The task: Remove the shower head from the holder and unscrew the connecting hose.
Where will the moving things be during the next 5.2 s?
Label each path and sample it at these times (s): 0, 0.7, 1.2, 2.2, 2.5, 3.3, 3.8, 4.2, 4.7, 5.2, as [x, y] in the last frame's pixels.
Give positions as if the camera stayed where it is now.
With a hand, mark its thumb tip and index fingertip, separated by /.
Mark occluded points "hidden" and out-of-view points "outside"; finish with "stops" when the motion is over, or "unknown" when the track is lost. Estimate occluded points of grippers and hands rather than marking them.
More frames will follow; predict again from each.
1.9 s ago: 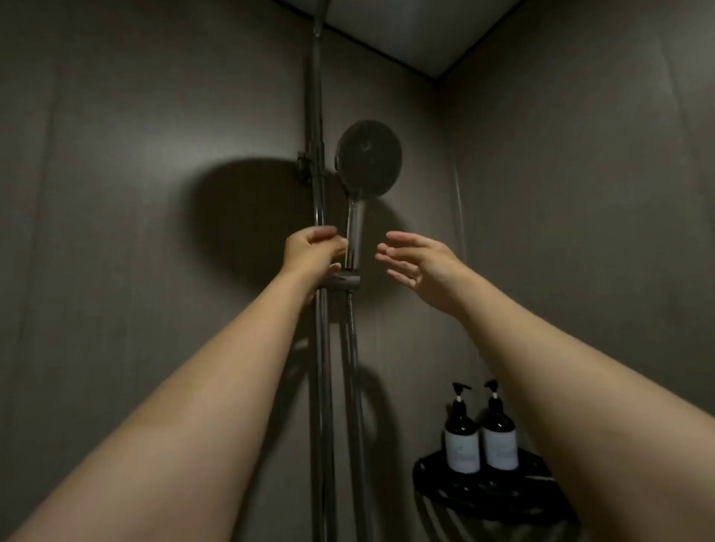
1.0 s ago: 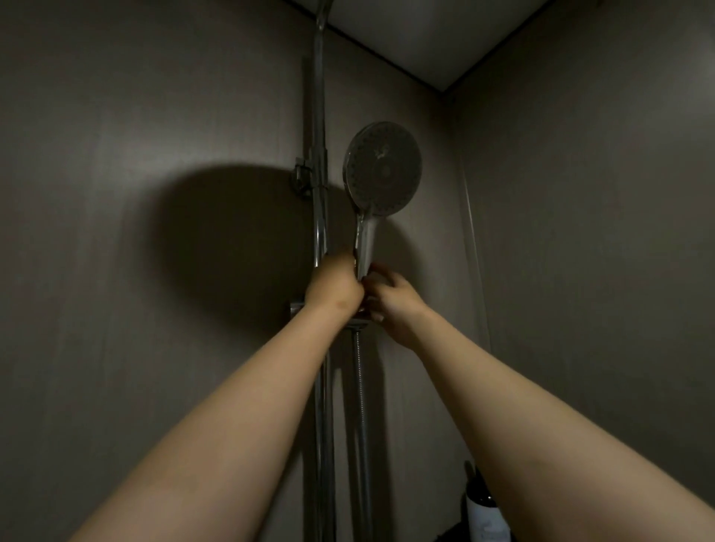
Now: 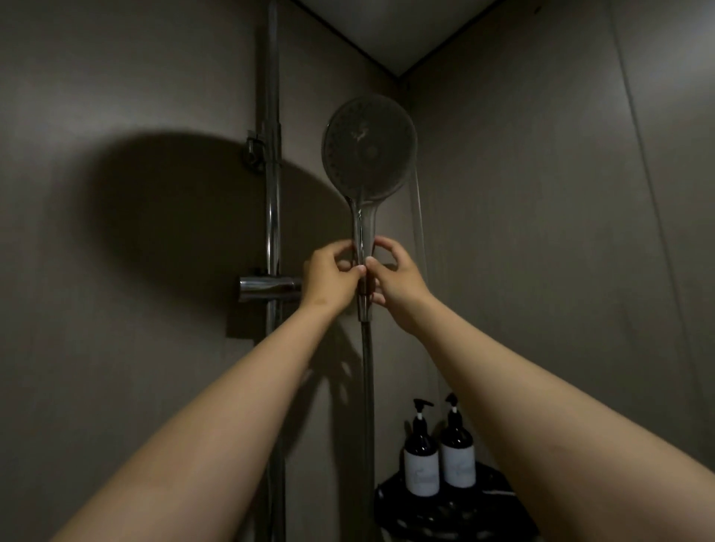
chrome handheld shower head: [368, 173] [569, 430] hidden hidden hidden hidden hidden hidden hidden hidden
flexible metal shower hose: [369, 425] outside hidden hidden hidden hidden hidden hidden hidden hidden
left hand: [362, 267]/[353, 238] outside unknown
right hand: [368, 259]/[369, 239] outside unknown

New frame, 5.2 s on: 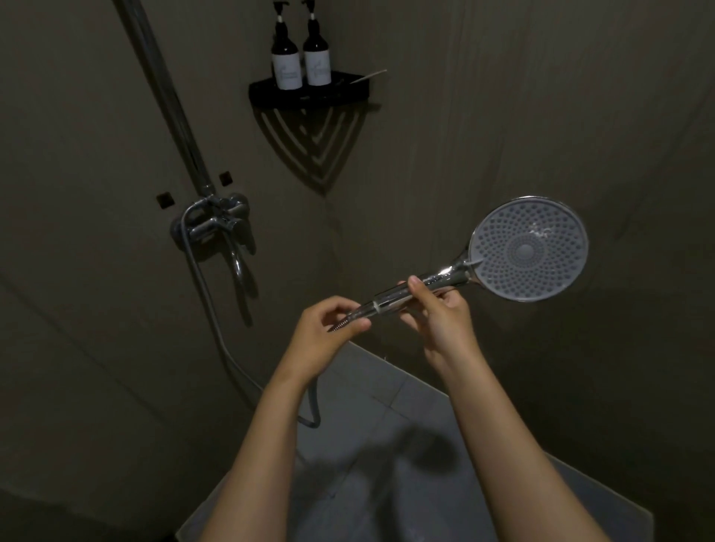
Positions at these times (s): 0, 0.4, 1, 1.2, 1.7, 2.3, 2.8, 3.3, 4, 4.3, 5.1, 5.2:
chrome handheld shower head: [503, 256] [508, 251] [506, 244] [504, 241] [507, 238] [507, 224] [512, 224] [514, 208] [584, 179] [557, 182] [487, 150] [471, 148]
flexible metal shower hose: [242, 371] [251, 368] [250, 365] [250, 364] [257, 358] [253, 363] [254, 354] [250, 346] [237, 346] [231, 348] [227, 341] [226, 339]
left hand: [368, 322]/[366, 311] [366, 305]/[369, 331] [372, 305]/[371, 323] [371, 300]/[368, 324] [381, 306]/[382, 307] [379, 294]/[382, 298] [372, 276]/[379, 298] [379, 265]/[376, 280] [315, 245]/[327, 274] [322, 251]/[332, 276] [318, 232]/[323, 248] [313, 227]/[316, 247]
right hand: [409, 278]/[410, 276] [415, 275]/[417, 273] [418, 271]/[420, 267] [417, 270]/[420, 268] [419, 268]/[421, 264] [415, 261]/[418, 256] [418, 256]/[418, 252] [423, 237]/[423, 233] [471, 195]/[476, 192] [453, 206]/[456, 202] [406, 212]/[412, 204] [397, 213]/[405, 206]

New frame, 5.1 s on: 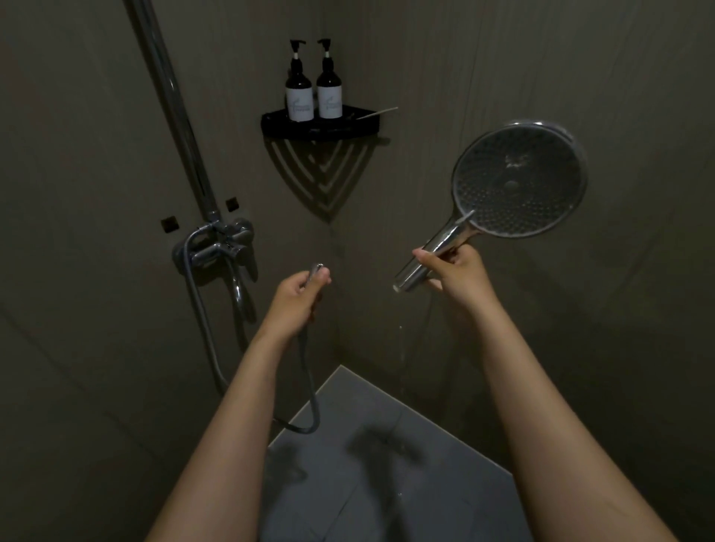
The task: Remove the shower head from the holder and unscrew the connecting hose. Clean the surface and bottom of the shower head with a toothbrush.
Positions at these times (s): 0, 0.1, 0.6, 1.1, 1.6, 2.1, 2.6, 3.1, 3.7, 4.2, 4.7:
chrome handheld shower head: [499, 196] [483, 192] [387, 180] [344, 163] [316, 154] [283, 162] [297, 107] [341, 86] [342, 93] [305, 212] [334, 319]
flexible metal shower hose: [223, 382] [222, 380] [221, 385] [216, 359] [204, 343] [226, 317] [267, 264] [290, 223] [259, 254] [224, 340] [226, 399]
white toothbrush: [375, 114] [375, 114] [375, 114] [375, 114] [375, 114] [375, 114] [375, 114] [364, 98] [359, 169] [355, 247] [402, 324]
left hand: [325, 268]/[329, 285] [319, 263]/[322, 285] [349, 279]/[333, 265] [325, 256]/[322, 246] [311, 237]/[308, 226] [316, 217]/[313, 207] [336, 160]/[326, 151] [364, 134]/[345, 133] [346, 155]/[329, 145] [321, 277]/[302, 264] [340, 377]/[319, 371]
right hand: [416, 252]/[421, 244] [407, 253]/[414, 245] [349, 257]/[356, 246] [312, 239]/[325, 234] [297, 217]/[308, 216] [301, 203]/[303, 209] [335, 116]/[331, 113] [370, 116]/[367, 104] [373, 117]/[365, 110] [368, 267]/[362, 255] [414, 346]/[406, 342]

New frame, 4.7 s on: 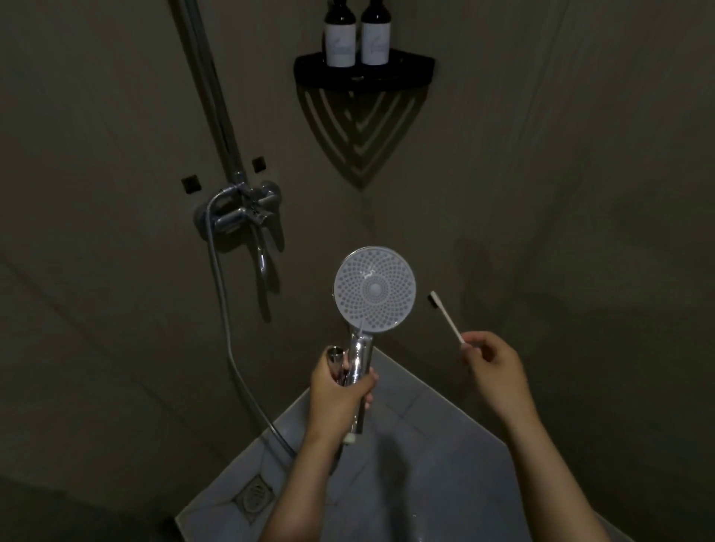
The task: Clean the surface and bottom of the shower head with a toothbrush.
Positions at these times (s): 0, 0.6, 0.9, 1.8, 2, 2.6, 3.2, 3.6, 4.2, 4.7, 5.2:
chrome handheld shower head: [371, 308] [425, 283] [421, 290] [417, 287] [420, 277] [427, 290] [425, 290] [422, 289] [406, 286] [403, 281] [396, 279]
flexible metal shower hose: [248, 391] [300, 351] [287, 364] [279, 340] [272, 350] [254, 373] [270, 363] [259, 377] [277, 356] [268, 370] [275, 357]
white toothbrush: [448, 318] [458, 272] [474, 254] [458, 247] [402, 268] [420, 264] [475, 255] [465, 262] [468, 262] [443, 273] [427, 278]
left hand: [374, 374]/[353, 367] [423, 352]/[403, 346] [421, 360]/[402, 351] [417, 355]/[396, 349] [418, 356]/[401, 348] [419, 362]/[402, 353] [422, 361]/[405, 354] [423, 358]/[404, 356] [412, 355]/[391, 354] [411, 349]/[392, 350] [404, 344]/[385, 346]
right hand: [462, 346]/[454, 341] [474, 297]/[470, 294] [497, 278]/[493, 278] [477, 273]/[472, 273] [429, 290]/[426, 289] [444, 287]/[440, 287] [497, 283]/[491, 281] [487, 289]/[483, 288] [484, 291]/[479, 288] [465, 302]/[460, 301] [452, 305]/[448, 302]

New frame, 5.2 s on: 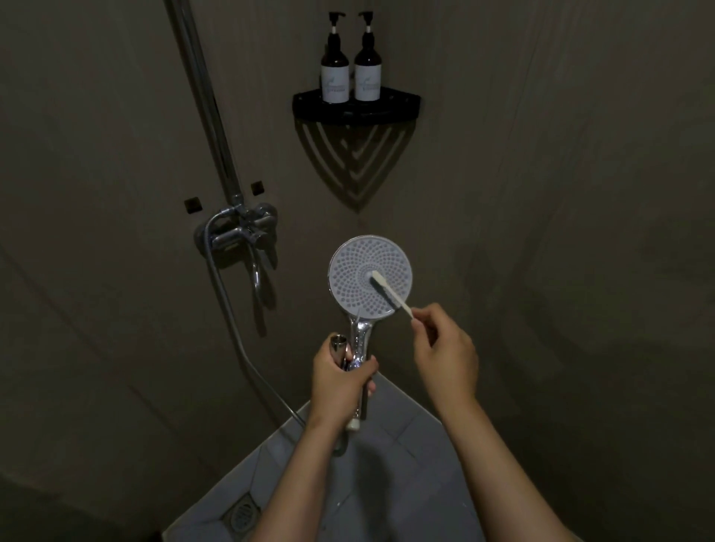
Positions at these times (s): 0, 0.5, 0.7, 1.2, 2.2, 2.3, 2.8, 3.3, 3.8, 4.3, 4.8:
chrome handheld shower head: [366, 296] [360, 291] [360, 295] [357, 298] [365, 300] [367, 299] [372, 299] [370, 305] [370, 304] [381, 303] [387, 302]
white toothbrush: [394, 296] [404, 301] [408, 302] [396, 305] [396, 312] [392, 317] [386, 321] [372, 327] [361, 319] [369, 308] [367, 306]
left hand: [372, 358]/[352, 359] [370, 355]/[349, 355] [371, 356]/[350, 358] [368, 357]/[349, 358] [373, 362]/[352, 364] [375, 360]/[354, 363] [381, 363]/[361, 363] [377, 372]/[361, 369] [381, 366]/[364, 369] [388, 371]/[377, 372] [390, 376]/[380, 377]
right hand: [417, 322]/[414, 319] [424, 328]/[421, 327] [427, 328]/[423, 326] [419, 331]/[414, 329] [420, 337]/[417, 334] [415, 343]/[412, 339] [407, 345]/[405, 343] [395, 350]/[392, 349] [385, 340]/[383, 337] [393, 332]/[389, 330] [391, 331]/[388, 329]

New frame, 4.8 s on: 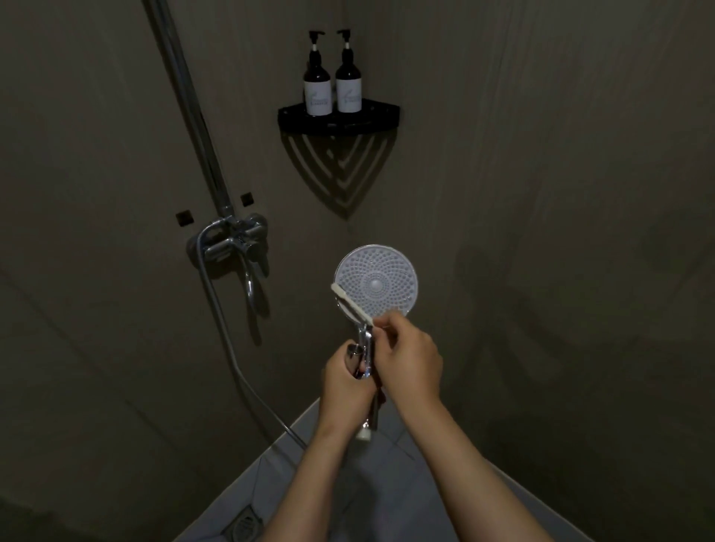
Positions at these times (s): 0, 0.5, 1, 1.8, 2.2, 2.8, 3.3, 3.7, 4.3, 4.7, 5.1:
white toothbrush: [354, 305] [369, 293] [370, 290] [403, 285] [401, 290] [429, 283] [418, 288] [422, 296] [395, 303] [390, 309] [380, 299]
right hand: [378, 327]/[375, 326] [391, 315]/[388, 315] [392, 310]/[391, 309] [425, 303]/[422, 303] [425, 310]/[420, 312] [449, 310]/[445, 308] [437, 317]/[432, 314] [442, 321]/[439, 320] [419, 329]/[417, 328] [411, 334]/[410, 336] [402, 323]/[400, 323]

